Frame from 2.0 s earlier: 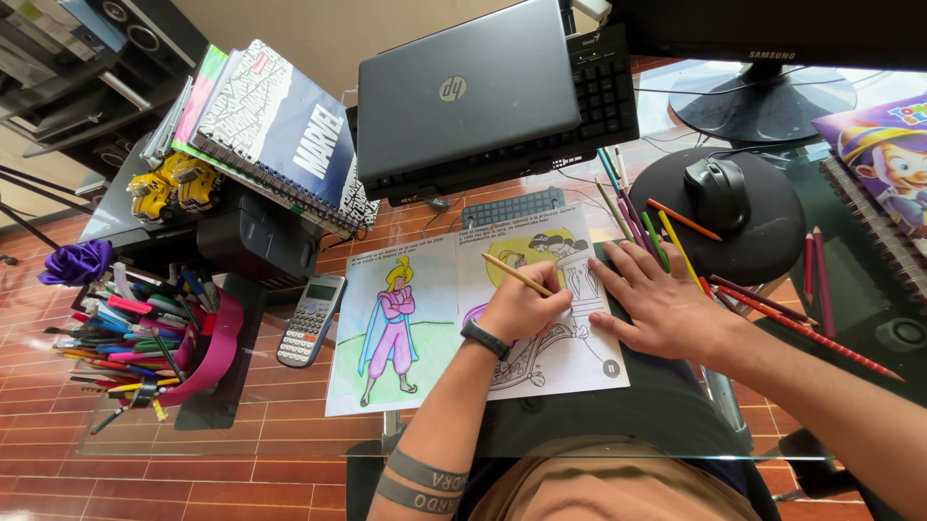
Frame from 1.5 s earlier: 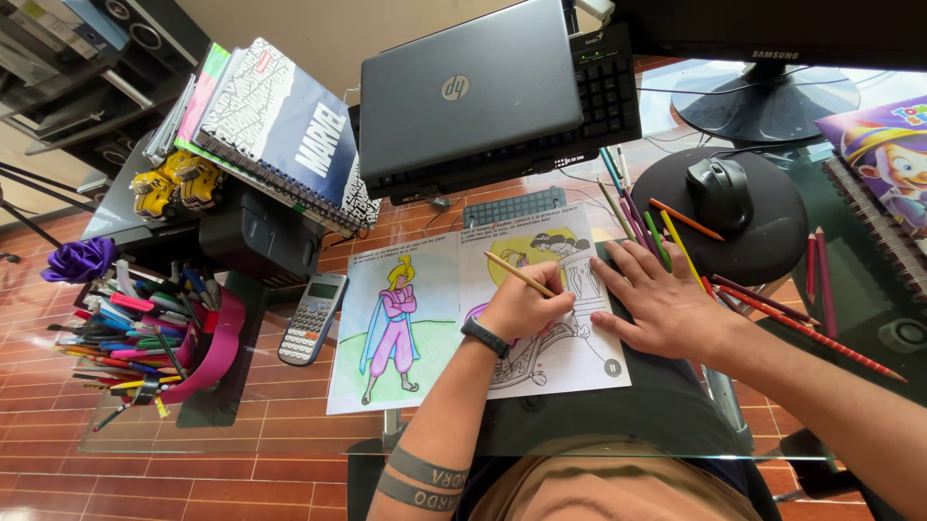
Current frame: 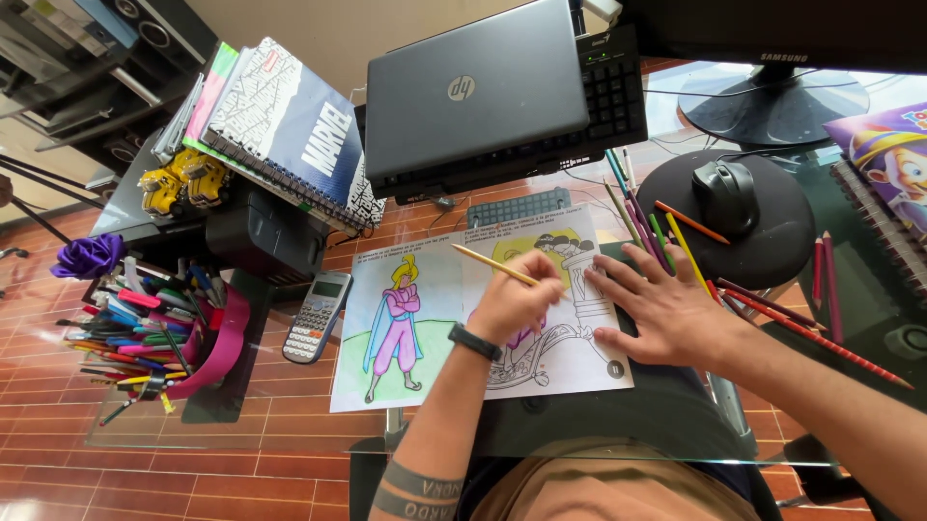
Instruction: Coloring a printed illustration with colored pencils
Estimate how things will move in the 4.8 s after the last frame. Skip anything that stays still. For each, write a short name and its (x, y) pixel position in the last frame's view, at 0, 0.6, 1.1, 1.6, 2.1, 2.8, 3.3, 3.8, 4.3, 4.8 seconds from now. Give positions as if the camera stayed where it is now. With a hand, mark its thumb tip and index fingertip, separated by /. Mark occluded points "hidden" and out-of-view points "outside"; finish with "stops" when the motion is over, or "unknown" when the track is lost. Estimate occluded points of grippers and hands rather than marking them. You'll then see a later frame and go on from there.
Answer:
tan colored pencil: (504, 269) (519, 295) (523, 296) (526, 297) (529, 300) (532, 300) (533, 298) (537, 303) (530, 299) (537, 303)
left hand: (561, 285)/(560, 283) (567, 310)/(561, 309) (569, 311)/(562, 311) (571, 312)/(563, 313) (572, 317)/(565, 316) (575, 318)/(568, 315) (577, 316)/(571, 316) (581, 323)/(577, 321) (578, 318)/(568, 318) (583, 322)/(578, 321)
right hand: (592, 333)/(591, 278) (594, 334)/(590, 281) (593, 335)/(590, 282) (595, 336)/(589, 281) (595, 336)/(589, 282) (595, 336)/(589, 282) (595, 337)/(589, 282) (603, 348)/(591, 288) stops

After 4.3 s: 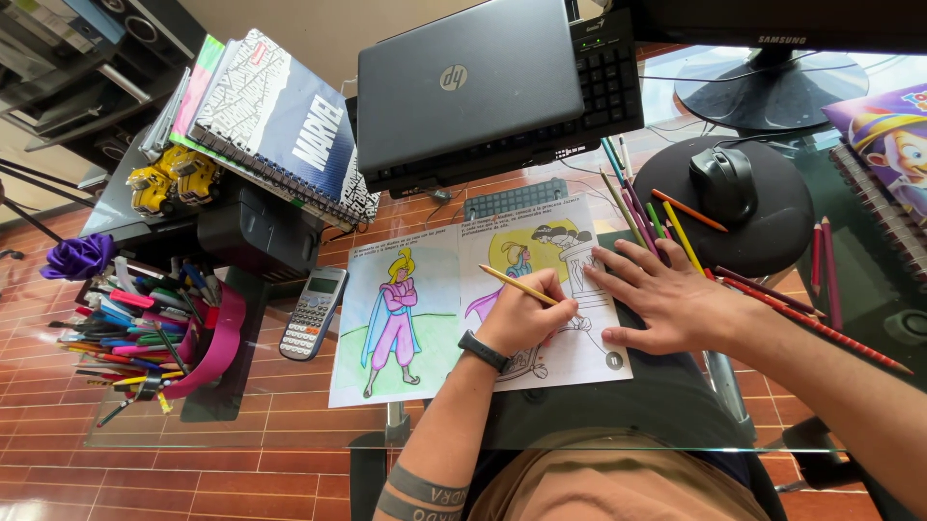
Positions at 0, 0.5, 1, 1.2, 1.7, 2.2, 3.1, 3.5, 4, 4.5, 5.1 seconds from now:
tan colored pencil: (526, 289) (533, 294) (527, 289) (528, 289) (533, 289) (538, 292) (510, 256) (508, 239) stops
left hand: (574, 308)/(565, 308) (580, 312)/(575, 311) (576, 309)/(567, 310) (575, 307)/(568, 308) (578, 306)/(572, 306) (582, 310)/(573, 309) (560, 265)/(553, 261) (551, 241)/(548, 246) (547, 251)/(542, 250) stops
right hand: (599, 338)/(589, 278) (600, 339)/(589, 277) (600, 339)/(588, 277) (600, 338)/(589, 276) (599, 339)/(588, 277) (600, 338)/(587, 277) (599, 320)/(590, 264) stops

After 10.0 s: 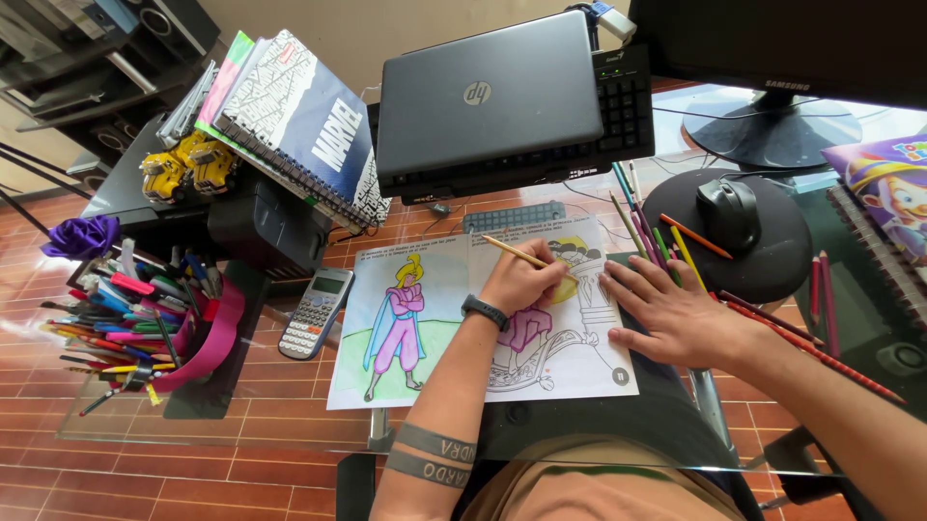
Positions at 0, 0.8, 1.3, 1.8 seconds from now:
tan colored pencil: (521, 255) (525, 258) (541, 288) (568, 303)
left hand: (563, 270)/(556, 271) (566, 273)/(558, 274) (550, 256)/(562, 257) (529, 207)/(511, 180)

